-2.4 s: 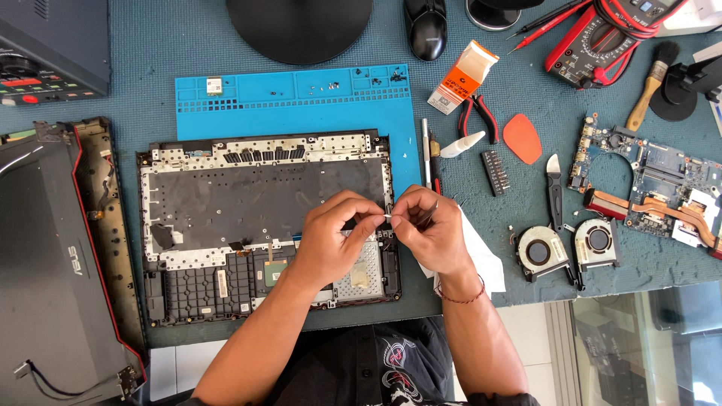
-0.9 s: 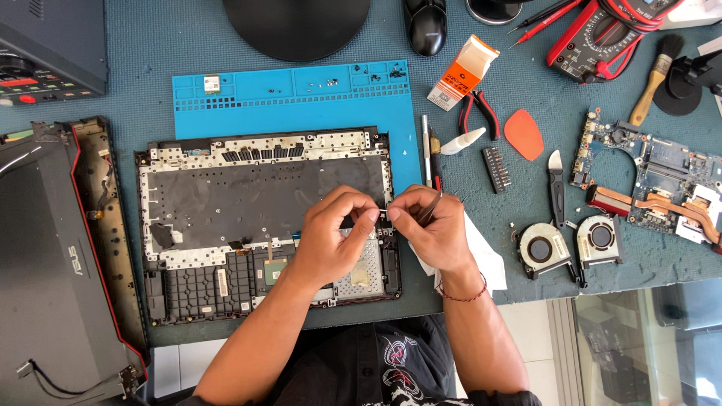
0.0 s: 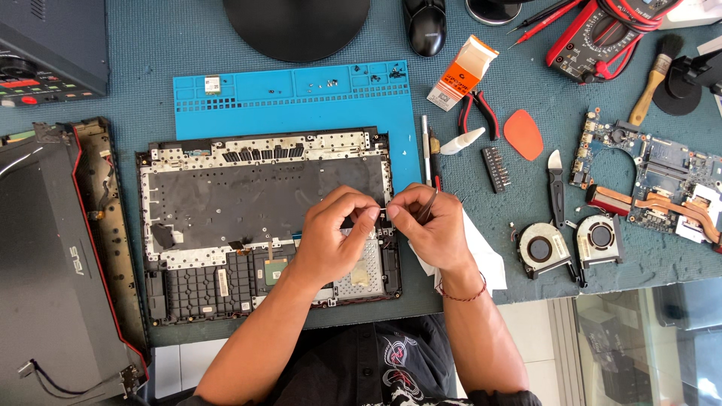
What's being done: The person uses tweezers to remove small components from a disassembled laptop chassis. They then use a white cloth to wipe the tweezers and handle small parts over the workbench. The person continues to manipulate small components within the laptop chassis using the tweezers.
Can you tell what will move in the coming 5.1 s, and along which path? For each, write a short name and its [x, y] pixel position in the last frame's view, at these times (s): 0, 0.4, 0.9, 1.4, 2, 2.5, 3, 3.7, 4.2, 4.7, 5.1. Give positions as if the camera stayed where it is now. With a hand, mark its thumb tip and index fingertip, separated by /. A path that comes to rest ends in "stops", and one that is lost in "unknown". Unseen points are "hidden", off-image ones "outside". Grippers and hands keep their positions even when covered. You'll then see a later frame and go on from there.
metal tweezers: [426, 206] [426, 206] [451, 184] [426, 178] [408, 177] stops
tiny white strip: [382, 209] [387, 206] [376, 167] [376, 155] [376, 142] stops
left hand: [374, 206]/[379, 210] [381, 206]/[384, 209] [369, 172]/[370, 172] [369, 144]/[371, 144] [376, 145]/[373, 148] [370, 142]/[370, 143] [374, 144]/[372, 147] [376, 148]/[377, 147] [375, 144]/[374, 144] stops
right hand: [390, 204]/[392, 211] [393, 208]/[391, 207] [460, 173]/[418, 172] [403, 172]/[415, 157] [399, 167]/[402, 167] stops

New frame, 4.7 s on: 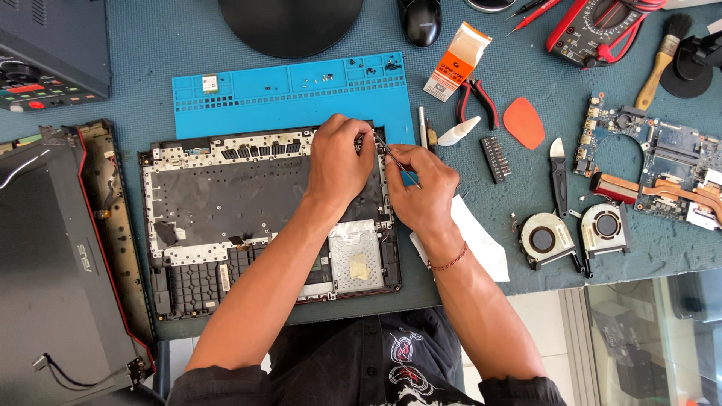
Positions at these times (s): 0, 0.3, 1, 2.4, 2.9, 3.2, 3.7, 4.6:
left hand: [369, 134]/[369, 134] [368, 134]/[369, 133] [364, 136]/[368, 134] [373, 162]/[372, 139] [375, 171]/[370, 138] stops

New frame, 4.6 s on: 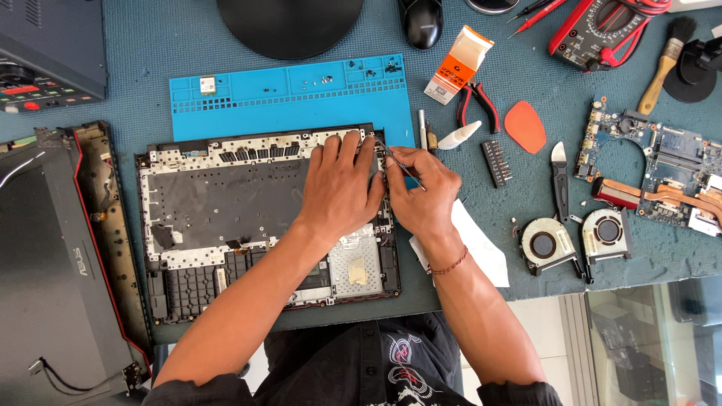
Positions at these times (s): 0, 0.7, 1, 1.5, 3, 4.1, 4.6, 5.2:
left hand: [377, 176]/[371, 143] [379, 183]/[370, 141] [378, 177]/[370, 147] [375, 173]/[369, 143] [361, 125]/[359, 132] [359, 111]/[362, 111] [360, 151]/[363, 141] [360, 138]/[370, 133]

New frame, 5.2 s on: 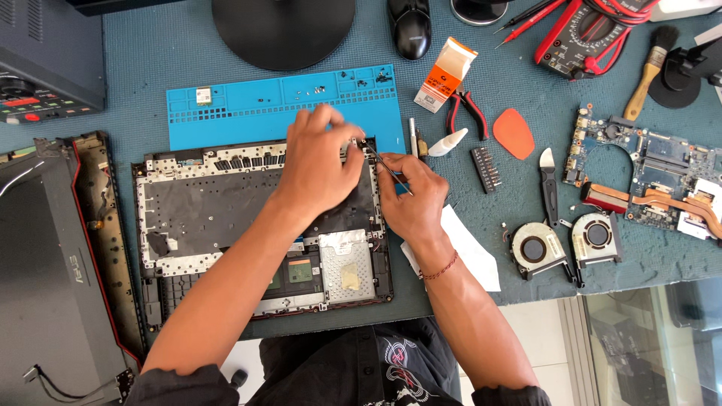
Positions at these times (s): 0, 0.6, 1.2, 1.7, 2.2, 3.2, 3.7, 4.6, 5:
small white glue bottle: [444, 145] [450, 140] [459, 143] [449, 157] [455, 143] [359, 173] [339, 157] [343, 162] [343, 161]
white conical bottle cap: [460, 134] [461, 133] [466, 143] [471, 151] [457, 188] stops
left hand: [350, 146]/[360, 142] [454, 154]/[460, 131] [454, 150]/[450, 153] [458, 152]/[461, 137] [451, 147]/[455, 146] [372, 180]/[365, 165] [344, 169]/[342, 139] [346, 175]/[341, 157] [347, 173]/[342, 155]
right hand: [384, 164]/[386, 168] [395, 180]/[396, 189] [395, 179]/[395, 192] [391, 181]/[394, 193] [392, 180]/[392, 188] [380, 167]/[383, 169] stops

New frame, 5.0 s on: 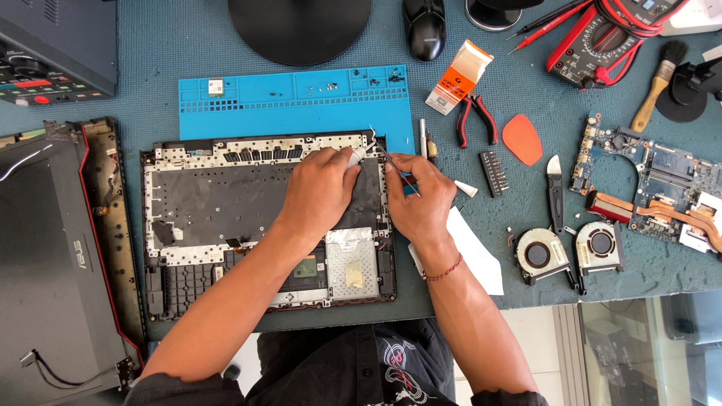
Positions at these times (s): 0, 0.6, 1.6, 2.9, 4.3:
metal tweezers: [400, 176] [401, 176] [399, 174] [403, 178] [520, 200]
small white glue bottle: [353, 158] [353, 158] [355, 160] [367, 126] [460, 157]
left hand: [357, 169]/[352, 151] [356, 171]/[350, 152] [357, 172]/[353, 158] [373, 133]/[369, 113] [462, 169]/[462, 142]
right hand: [392, 163]/[395, 166] [391, 164]/[394, 166] [392, 164]/[393, 166] [393, 167]/[395, 169] [520, 192]/[526, 194]

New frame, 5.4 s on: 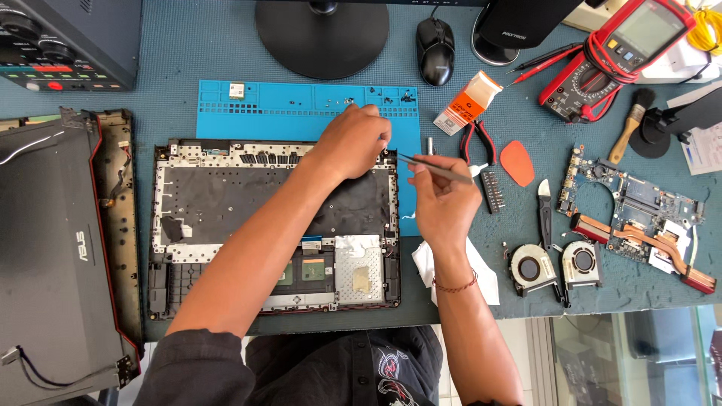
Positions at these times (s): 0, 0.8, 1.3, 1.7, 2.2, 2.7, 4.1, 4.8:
metal tweezers: [437, 169] [427, 138] [428, 140] [426, 143] [424, 145] [424, 146] [498, 161] [416, 204]
left hand: [382, 144]/[378, 147] [384, 145]/[381, 147] [383, 147]/[381, 148] [383, 148]/[381, 151] [383, 145]/[379, 149] [383, 144]/[381, 145] [418, 218]/[416, 219] [419, 210]/[415, 208]
right hand: [421, 167]/[423, 161] [416, 140]/[413, 135] [417, 140]/[414, 137] [417, 143]/[413, 140] [413, 143]/[410, 141] [415, 145]/[409, 142] [478, 159]/[480, 139] [417, 230]/[416, 214]

